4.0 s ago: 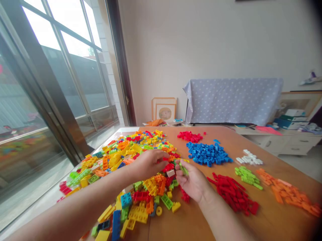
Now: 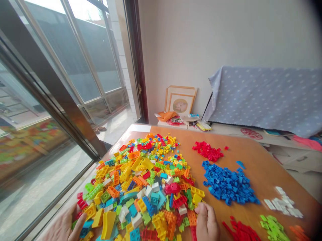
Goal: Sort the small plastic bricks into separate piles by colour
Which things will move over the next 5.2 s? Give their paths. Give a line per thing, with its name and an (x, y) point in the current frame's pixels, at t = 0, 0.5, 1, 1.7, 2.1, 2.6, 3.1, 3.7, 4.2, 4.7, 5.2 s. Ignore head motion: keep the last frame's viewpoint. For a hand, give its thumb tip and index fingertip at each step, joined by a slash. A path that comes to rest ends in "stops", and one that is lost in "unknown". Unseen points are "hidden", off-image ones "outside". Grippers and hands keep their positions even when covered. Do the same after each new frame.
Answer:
handful of small lime green bricks: hidden (203, 198) hidden hidden hidden hidden (168, 154) (172, 156) stops
right hand: (202, 207)/(199, 207) (202, 189)/(200, 186) (170, 157)/(171, 159) (158, 157)/(158, 155) (159, 157)/(159, 156) (158, 159)/(157, 156) (167, 150)/(165, 153) (171, 150)/(170, 153) (171, 151)/(170, 154) (170, 150)/(169, 153) (166, 146)/(165, 147)

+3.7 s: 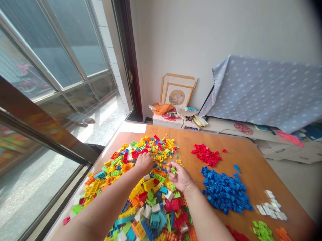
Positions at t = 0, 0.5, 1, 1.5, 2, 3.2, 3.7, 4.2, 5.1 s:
left hand: (152, 164)/(153, 161) (151, 166)/(155, 164) (156, 163)/(154, 161) (167, 165)/(164, 163) (151, 164)/(150, 164) (168, 157)/(173, 150) (158, 166)/(155, 166) (162, 161)/(164, 159) (159, 160)/(160, 159)
right hand: (173, 163)/(171, 166) (172, 164)/(171, 166) (172, 164)/(170, 166) (168, 161)/(166, 160) (176, 165)/(174, 164) (177, 160)/(178, 161) (170, 156)/(170, 156) (171, 158)/(169, 159) (169, 154)/(170, 155)

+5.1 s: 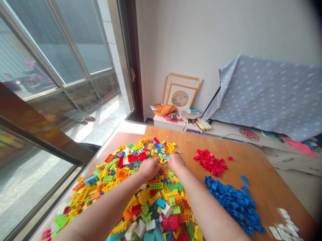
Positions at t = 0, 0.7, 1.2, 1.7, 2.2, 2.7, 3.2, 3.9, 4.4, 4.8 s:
handful of small lime green bricks: hidden (174, 165) (189, 172) (233, 209) outside outside hidden hidden hidden hidden
left hand: (158, 166)/(158, 164) (159, 165)/(159, 162) (160, 164)/(159, 164) (164, 161)/(162, 160) (177, 162)/(173, 159) (176, 164)/(172, 161) (176, 162)/(172, 160) (173, 162)/(170, 160) (172, 162)/(168, 160) (163, 158)/(161, 157)
right hand: (169, 159)/(170, 160) (171, 158)/(170, 160) (192, 164)/(186, 163) (236, 199)/(236, 200) outside outside outside outside outside unknown

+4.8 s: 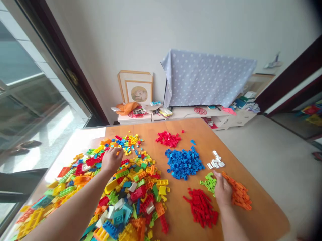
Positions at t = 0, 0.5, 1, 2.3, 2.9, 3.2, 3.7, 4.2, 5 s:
left hand: (123, 151)/(123, 151) (110, 157)/(111, 155) (122, 166)/(124, 159) (130, 163)/(130, 165) (129, 167)/(128, 169) (126, 166)/(126, 166) (140, 165)/(142, 163) (127, 172)/(129, 175) (131, 172)/(134, 171)

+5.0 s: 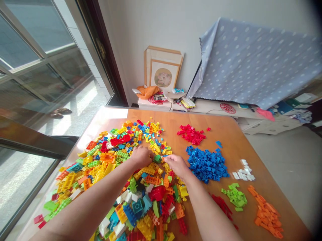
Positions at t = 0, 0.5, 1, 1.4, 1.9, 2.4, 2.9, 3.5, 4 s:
handful of small orange bricks: hidden (180, 165) (177, 166) (174, 166) (171, 167) (173, 158) (171, 156) hidden hidden
left hand: (150, 160)/(153, 159) (151, 161)/(153, 160) (153, 158)/(153, 159) (155, 155)/(156, 154) (169, 164)/(169, 163) (135, 141)/(135, 134) (143, 156)/(142, 155) (130, 144)/(131, 146) (134, 145)/(134, 145)
right hand: (165, 158)/(166, 163) (183, 159)/(178, 161) (182, 161)/(183, 163) (174, 166)/(175, 167) (172, 155)/(168, 159) (173, 151)/(172, 151) (167, 146)/(168, 149) (165, 146)/(166, 149) (161, 141)/(162, 145)

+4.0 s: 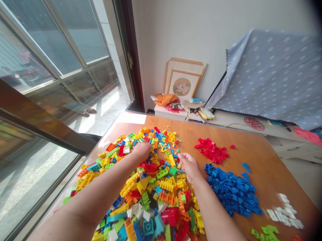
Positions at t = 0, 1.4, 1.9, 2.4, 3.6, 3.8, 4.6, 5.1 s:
handful of small orange bricks: hidden (190, 165) (192, 166) (196, 167) (193, 166) stops
left hand: (149, 153)/(149, 152) (173, 153)/(175, 146) (171, 154)/(169, 148) (181, 160)/(182, 156) (171, 156)/(171, 156) (173, 155)/(173, 155) (175, 163)/(177, 163) (178, 163)/(178, 160)
right hand: (179, 154)/(180, 158) (188, 158)/(187, 158) (190, 158)/(189, 158) (195, 158)/(194, 156) (193, 158)/(191, 158) (192, 157)/(189, 158) (192, 157)/(190, 161) (193, 158)/(191, 161)

